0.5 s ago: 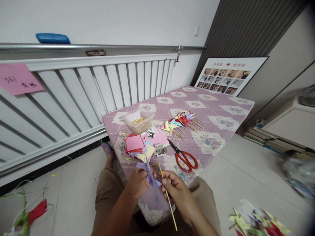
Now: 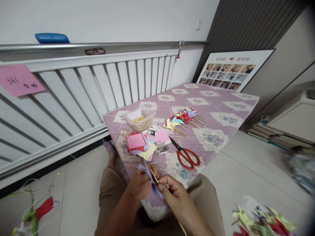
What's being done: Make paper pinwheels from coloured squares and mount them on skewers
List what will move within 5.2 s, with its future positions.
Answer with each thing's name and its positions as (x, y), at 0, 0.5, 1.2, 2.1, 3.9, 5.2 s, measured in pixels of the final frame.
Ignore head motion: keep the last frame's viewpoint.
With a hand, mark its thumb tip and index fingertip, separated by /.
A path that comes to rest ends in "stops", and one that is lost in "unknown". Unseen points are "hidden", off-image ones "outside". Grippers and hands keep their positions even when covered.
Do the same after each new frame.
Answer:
lavender paper pinwheel: (149, 177) (147, 180) (147, 181) (148, 181) (181, 133) (184, 124)
wooden skewer: (168, 203) (166, 203) (165, 203) (157, 189) (193, 148) (193, 132)
right hand: (155, 183)/(159, 190) (154, 186)/(159, 193) (154, 187)/(159, 193) (158, 189)/(158, 198) (199, 153)/(196, 156) (201, 134)/(198, 136)

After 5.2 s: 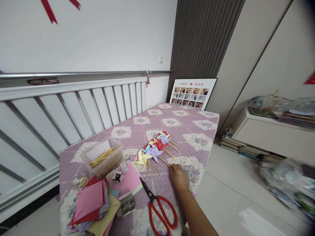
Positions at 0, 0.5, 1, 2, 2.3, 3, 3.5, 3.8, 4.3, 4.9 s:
pink paper square: (89, 200) (89, 200) (89, 200) (91, 193) (95, 192) (91, 190) (84, 184) (82, 182) (77, 178) (94, 194)
red paper square: hidden hidden hidden hidden hidden hidden (4, 213) outside outside (33, 227)
right hand: (171, 167)/(170, 168) (177, 166)/(177, 164) (166, 182)/(168, 177) (124, 230)/(123, 230) stops

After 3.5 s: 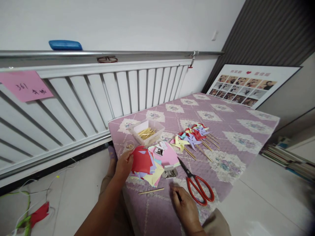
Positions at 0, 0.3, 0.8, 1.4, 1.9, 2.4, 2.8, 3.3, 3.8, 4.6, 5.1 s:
pink paper square: (139, 151) (139, 149) (138, 146) (144, 160) (144, 160) (152, 180) (149, 176) (138, 172) (126, 177) (160, 194) (161, 199)
red paper square: (138, 154) (131, 150) (138, 150) (149, 167) (152, 170) (159, 173) (159, 173) (136, 163) (133, 163) (142, 164) (142, 164)
left hand: (132, 155)/(135, 151) (127, 152)/(129, 151) (131, 153)/(134, 148) (142, 167)/(146, 164) (135, 164)/(142, 158) (143, 190)/(155, 182) (139, 186)/(149, 178) (130, 178)/(136, 171) (119, 180)/(122, 176) unknown
right hand: (173, 190)/(171, 190) (173, 191)/(171, 189) (173, 190)/(171, 190) (174, 191)/(171, 191) (174, 191)/(171, 190) (176, 191)/(173, 188) (167, 177)/(164, 174) (145, 158)/(144, 153) (144, 163)/(143, 158) (166, 196)/(162, 193) (173, 201)/(171, 201)

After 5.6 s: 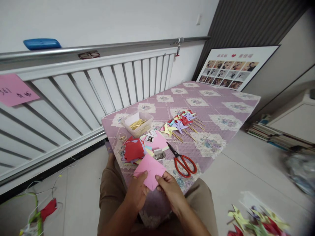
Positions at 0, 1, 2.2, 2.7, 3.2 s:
pink paper square: (150, 172) (140, 163) (141, 159) (145, 162) (146, 162)
red-handled scissors: (181, 160) (180, 159) hidden (164, 197) (164, 197)
right hand: (154, 175)/(152, 174) (181, 165)/(180, 165) unknown

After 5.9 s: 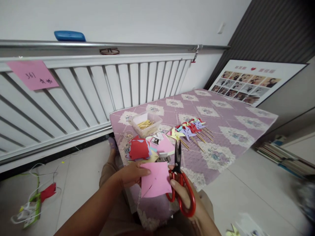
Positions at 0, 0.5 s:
pink paper square: (156, 179) (158, 172)

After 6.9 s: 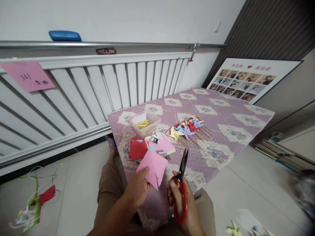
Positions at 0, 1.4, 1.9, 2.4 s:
pink paper square: (153, 168) (155, 160) (162, 158) (173, 160)
red-handled scissors: (180, 184) hidden hidden (186, 202)
left hand: (150, 167)/(152, 164) (154, 160)/(153, 155) (161, 158)/(160, 154) (172, 160)/(170, 154)

